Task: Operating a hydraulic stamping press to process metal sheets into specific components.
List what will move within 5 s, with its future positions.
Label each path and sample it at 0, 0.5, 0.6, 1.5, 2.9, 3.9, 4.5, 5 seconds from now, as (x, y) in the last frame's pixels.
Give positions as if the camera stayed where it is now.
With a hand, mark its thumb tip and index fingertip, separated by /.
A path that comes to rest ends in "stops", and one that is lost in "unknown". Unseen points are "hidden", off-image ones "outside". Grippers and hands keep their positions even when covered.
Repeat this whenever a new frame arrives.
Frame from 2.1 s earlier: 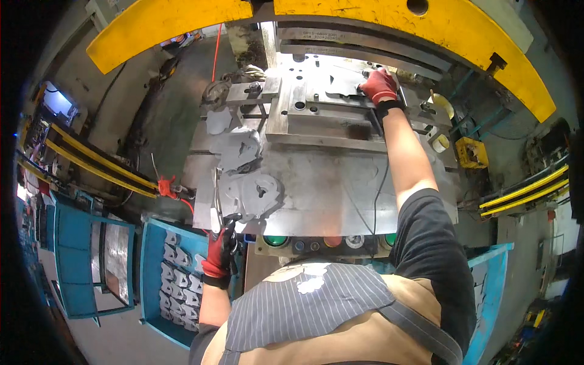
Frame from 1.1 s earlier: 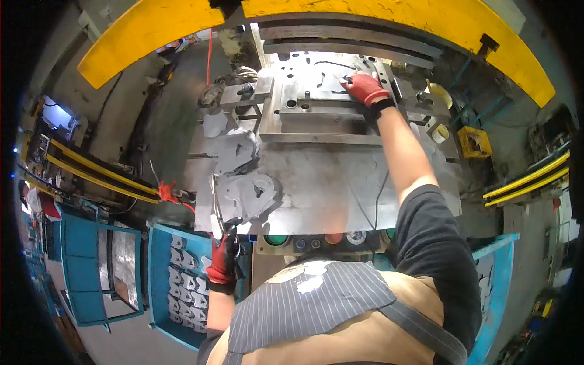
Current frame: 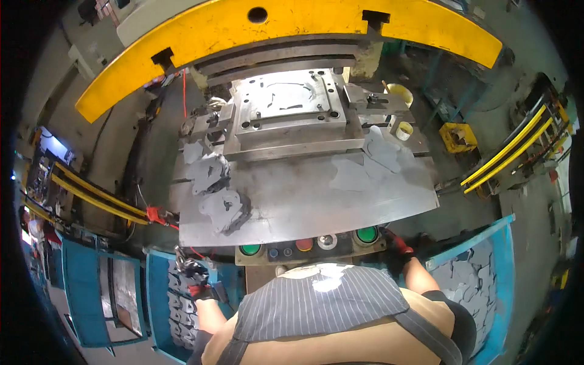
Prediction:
long metal pliers: (185, 263) (184, 260) (164, 259) (206, 264) (195, 219) (266, 145) (216, 243) (210, 243)
flat grey metal plate: (291, 97) (291, 97) (291, 97) (291, 97) (291, 97) (265, 104) (219, 209) (219, 211)
left hand: (190, 257)/(197, 259) (184, 260)/(193, 263) (164, 258)/(175, 261) (242, 254)/(239, 245) (200, 231)/(202, 224) (261, 159)/(259, 147) (223, 256)/(228, 245) (214, 255)/(222, 250)
right hand: (382, 236)/(379, 229) (381, 234)/(375, 228) (379, 235)/(375, 229) (375, 238)/(371, 234) (377, 231)/(384, 225) (390, 251)/(396, 244) (388, 231)/(389, 227) (385, 234)/(388, 228)

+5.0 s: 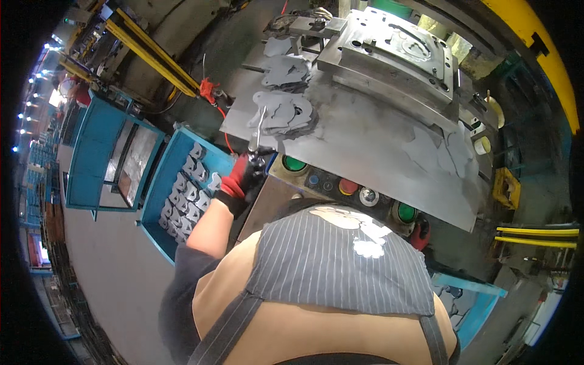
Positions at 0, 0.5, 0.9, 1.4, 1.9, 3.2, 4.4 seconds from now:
long metal pliers: (255, 139) (269, 144) (255, 135) (285, 136) (327, 138) (257, 154) hidden
flat grey metal plate: (422, 149) (422, 149) (422, 149) (427, 155) (434, 196) (410, 42) (409, 41)
left hand: (258, 151)/(269, 150) (274, 159)/(281, 157) (255, 148)/(251, 164) (293, 158)/(303, 154) (335, 163)/(346, 163) (262, 167)/(271, 164) (270, 165)/(275, 162)
right hand: (418, 225)/(423, 220) (321, 158)/(319, 132) (290, 138)/(294, 120) (408, 173)/(422, 160) (436, 215)/(435, 215) (425, 50)/(437, 54) (413, 231)/(410, 225)

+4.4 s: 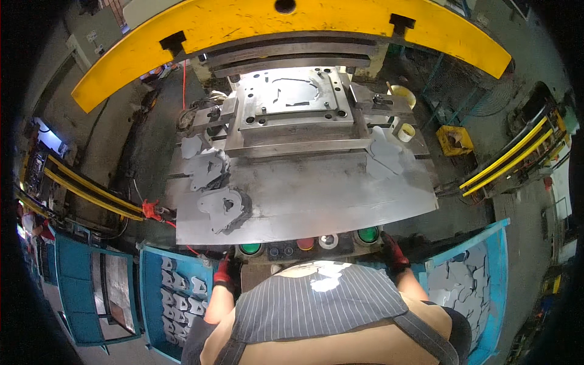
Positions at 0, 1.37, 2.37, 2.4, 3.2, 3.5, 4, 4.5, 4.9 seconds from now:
long metal pliers: hidden (206, 284) (284, 110) (279, 108) (221, 237) (217, 235) (219, 227) (241, 224) (244, 223)
flat grey metal plate: (294, 91) (294, 91) (295, 91) (292, 89) (219, 209) stops
flat grey metal plate: (385, 151) (385, 151) (385, 151) (385, 151) (385, 151) (385, 151) (385, 151) (390, 197) (398, 200)
left hand: (232, 255)/(235, 251) (198, 272)/(204, 278) (283, 110)/(287, 115) (281, 109)/(285, 114) (226, 250)/(229, 252) (224, 246)/(231, 243) (231, 246)/(238, 236) (249, 242)/(258, 234) (254, 242)/(261, 233)
right hand: (386, 241)/(381, 237) (393, 238)/(403, 228) (335, 215)/(340, 197) (334, 215)/(339, 197) unknown

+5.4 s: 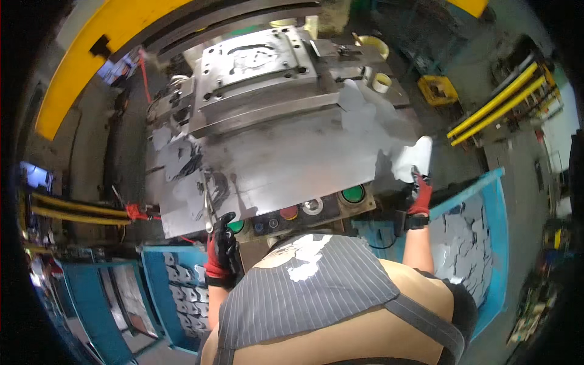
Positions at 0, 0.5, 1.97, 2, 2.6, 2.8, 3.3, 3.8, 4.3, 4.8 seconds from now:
long metal pliers: (209, 215) (207, 223) hidden hidden hidden hidden (208, 254) (168, 258) (220, 100) (247, 75)
flat grey metal plate: (412, 160) (274, 61) (254, 58) (254, 58) (254, 58) (254, 58) (254, 58) (254, 58) (254, 58) (256, 53)
flat grey metal plate: (360, 120) (360, 120) (360, 120) (360, 120) (360, 120) (360, 120) (360, 120) (367, 131) (381, 150) (386, 146)
left hand: (230, 231)/(232, 217) (220, 233)/(227, 226) (216, 239)/(220, 234) (221, 234)/(224, 228) (232, 233)/(231, 230) (231, 236)/(230, 230) (209, 249)/(219, 248) (174, 253)/(177, 249) (222, 107)/(231, 104) (247, 71)/(254, 77)
right hand: (414, 173)/(418, 169) (307, 48)/(304, 49) (378, 202)/(380, 191) (372, 201)/(373, 190) (356, 194)/(359, 186) (355, 191)/(357, 185) (379, 181)/(393, 169) (359, 157)/(363, 142) (381, 176)/(380, 175) (385, 162)/(382, 166)

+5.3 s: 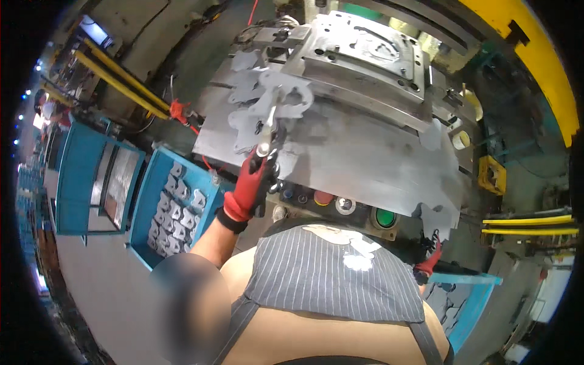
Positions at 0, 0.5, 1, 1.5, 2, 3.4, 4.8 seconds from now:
long metal pliers: (266, 139) (242, 149) (245, 163) (232, 160) (176, 153) hidden (240, 110)
flat grey metal plate: (287, 94) (253, 127) stops
flat grey metal plate: (436, 220) (417, 162) (384, 47) (370, 46) stops
flat grey metal plate: (433, 135) (433, 135) (433, 135) (433, 135) (433, 135) (433, 135) (423, 202)
left hand: (269, 156)/(271, 156) (245, 167)/(257, 162) (250, 178)/(264, 175) (238, 177)/(242, 183) (198, 167)/(202, 162) (255, 182)/(257, 177) (250, 128)/(256, 121)
right hand: (435, 239)/(433, 234) (430, 190)/(438, 177) (404, 61)/(405, 51) (379, 53)/(392, 38) (433, 88)/(436, 78) (385, 217)/(395, 214) (410, 222)/(417, 215)

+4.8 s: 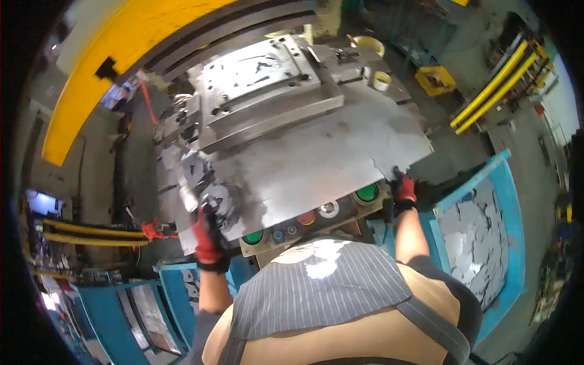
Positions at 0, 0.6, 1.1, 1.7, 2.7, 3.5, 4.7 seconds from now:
long metal pliers: (192, 203) (248, 99) (205, 149) (185, 202) (184, 248) hidden hidden
flat grey metal plate: (255, 70) (253, 73) (204, 109) (188, 174) stops
flat grey metal plate: (391, 155) (409, 170) (392, 159) (343, 151) (251, 71) (252, 76) (252, 76)
left hand: (208, 211)/(210, 202) (254, 93)/(262, 93) (211, 156)/(221, 153) (189, 203)/(199, 204) (199, 254)/(201, 245) (231, 254)/(234, 251) (244, 249)/(241, 241)
right hand: (392, 179)/(394, 169) (422, 198)/(422, 185) (413, 182)/(412, 173) (371, 159)/(366, 150) (259, 54)/(264, 47) (388, 198)/(386, 192) (375, 192)/(376, 186)

